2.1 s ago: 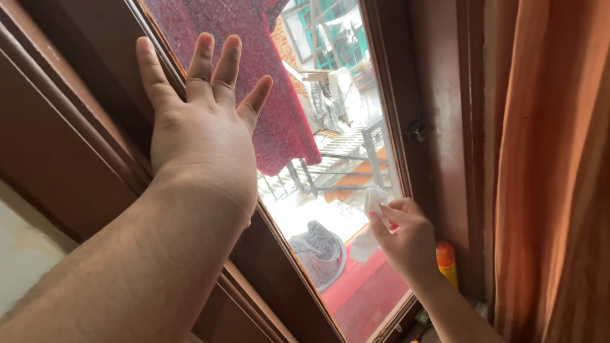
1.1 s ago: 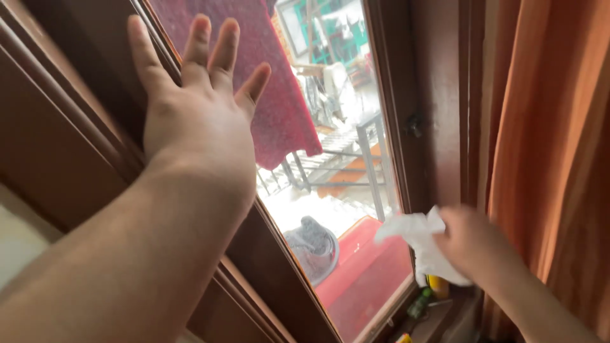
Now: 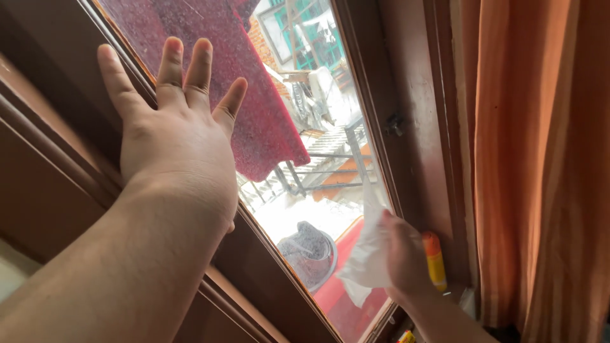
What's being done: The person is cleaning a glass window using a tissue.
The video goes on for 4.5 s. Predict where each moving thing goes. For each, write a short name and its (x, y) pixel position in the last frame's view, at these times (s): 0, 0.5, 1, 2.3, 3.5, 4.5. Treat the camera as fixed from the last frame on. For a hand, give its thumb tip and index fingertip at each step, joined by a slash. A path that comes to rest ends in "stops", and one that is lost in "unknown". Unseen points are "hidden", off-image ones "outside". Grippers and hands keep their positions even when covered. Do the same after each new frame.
white tissue: (368, 250) (343, 216) (295, 212) (365, 146) (296, 109) (338, 98)
left hand: (216, 214)/(237, 79) (215, 168)/(247, 85) (213, 162)/(244, 84) (222, 159)/(253, 91) (233, 181)/(247, 94) (228, 161)/(217, 99)
right hand: (392, 220)/(377, 221) (308, 258)/(320, 212) (285, 246)/(281, 212) (368, 172)/(397, 137) (267, 149)/(271, 99) (321, 126)/(338, 94)

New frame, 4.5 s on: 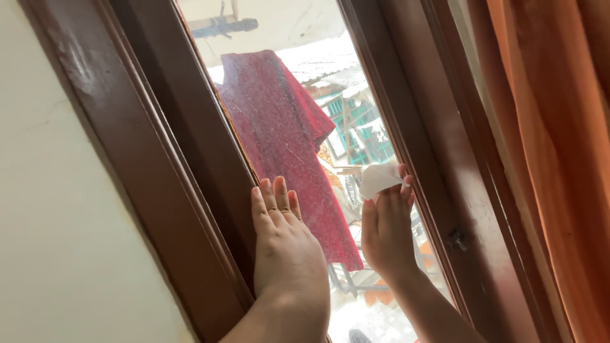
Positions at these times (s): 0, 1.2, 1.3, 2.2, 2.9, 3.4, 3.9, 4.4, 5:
white tissue: (380, 180) (375, 123) (371, 126) (302, 97) (281, 78) (329, 11) (275, 20) (236, 46) (276, 120)
left hand: (296, 239)/(288, 190) (304, 243)/(290, 192) (302, 242)/(291, 192) (301, 244)/(296, 204) (296, 243)/(299, 210) (297, 231)/(307, 201) (286, 226)/(299, 202) (317, 236)/(302, 199) (315, 238)/(297, 188)
right hand: (368, 204)/(380, 177) (356, 161)/(361, 133) (349, 158)/(353, 132) (300, 126)/(309, 96) (279, 106)/(285, 114) (309, 45)/(320, 56) (249, 56)/(267, 26) (242, 90)/(230, 49) (290, 159)/(274, 126)

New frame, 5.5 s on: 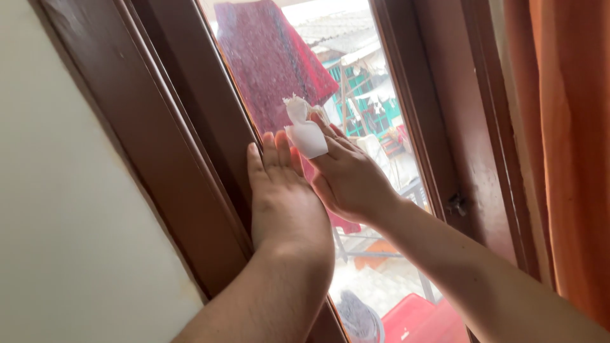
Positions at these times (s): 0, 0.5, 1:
white tissue: (304, 130) (318, 154) (339, 192)
left hand: (303, 200)/(291, 145) (296, 197)/(285, 135) (303, 197)/(282, 132)
right hand: (318, 166)/(294, 130) (328, 186)/(310, 154) (346, 226)/(329, 192)

